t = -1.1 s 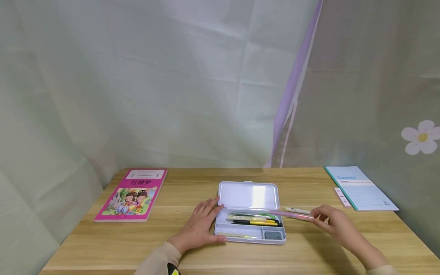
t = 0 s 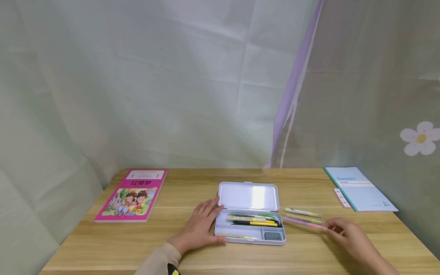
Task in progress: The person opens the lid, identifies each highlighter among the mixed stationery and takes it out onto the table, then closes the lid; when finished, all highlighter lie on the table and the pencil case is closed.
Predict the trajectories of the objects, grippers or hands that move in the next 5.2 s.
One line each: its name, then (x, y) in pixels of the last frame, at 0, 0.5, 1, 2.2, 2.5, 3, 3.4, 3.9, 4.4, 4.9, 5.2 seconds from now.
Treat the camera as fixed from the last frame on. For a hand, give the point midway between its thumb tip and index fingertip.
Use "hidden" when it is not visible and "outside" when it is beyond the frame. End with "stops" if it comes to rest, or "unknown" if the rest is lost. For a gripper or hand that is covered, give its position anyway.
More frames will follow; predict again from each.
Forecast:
right hand: (318, 231) (320, 232) (320, 232) (312, 215) (303, 213) (286, 212) (272, 215) (260, 220) (253, 222) stops

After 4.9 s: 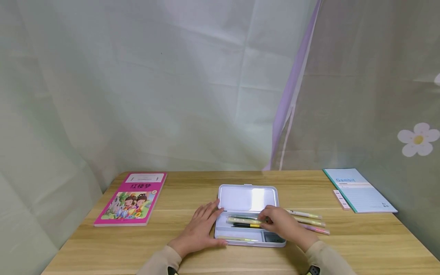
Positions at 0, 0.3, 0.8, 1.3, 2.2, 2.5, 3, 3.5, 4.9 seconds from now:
pale yellow highlighter: (247, 221) (247, 221) (253, 217) (261, 214) (280, 216) (286, 217) (295, 220) (301, 224) (311, 235)
right hand: (252, 225) (253, 224) (258, 220) (266, 217) (286, 220) (293, 221) (301, 223) (309, 227) (321, 240)

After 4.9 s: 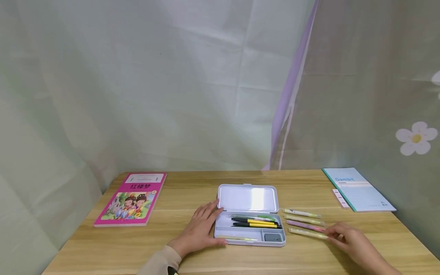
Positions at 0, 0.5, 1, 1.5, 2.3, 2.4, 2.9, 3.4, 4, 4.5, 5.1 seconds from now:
right hand: (320, 238) (317, 241) (317, 241) (316, 234) (296, 221) (291, 221) (268, 225) (252, 232) (247, 239) stops

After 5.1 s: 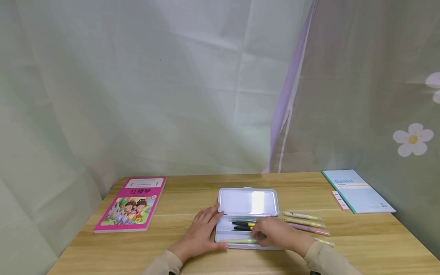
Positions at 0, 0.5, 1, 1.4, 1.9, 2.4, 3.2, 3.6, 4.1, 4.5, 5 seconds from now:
pale yellow highlighter: (239, 241) (244, 238) (254, 230) (264, 224) (279, 226) (299, 234) (311, 242) stops
right hand: (248, 241) (253, 237) (265, 231) (275, 228) (291, 232) (309, 241) (325, 252) (325, 252) (325, 254) (325, 251) (315, 238)

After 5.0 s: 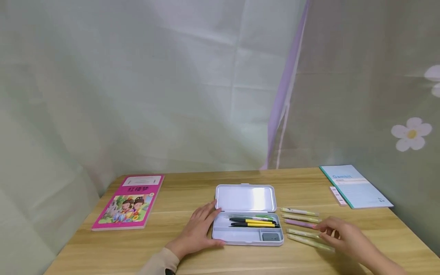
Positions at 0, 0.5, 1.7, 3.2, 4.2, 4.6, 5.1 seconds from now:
left hand: (216, 227) (216, 225) (210, 203) (210, 207) (211, 208) (210, 211) (213, 213)
right hand: (311, 234) (294, 219) (268, 202) (266, 199) (256, 191) (256, 201) (257, 207)

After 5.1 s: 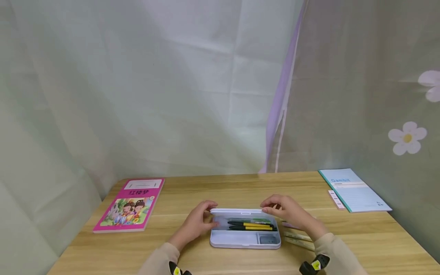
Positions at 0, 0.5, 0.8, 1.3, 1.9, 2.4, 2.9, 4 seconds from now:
left hand: (212, 216) (213, 219) (215, 219) (217, 224) (217, 228) stops
right hand: (255, 210) (255, 218) (255, 225) (255, 231) stops

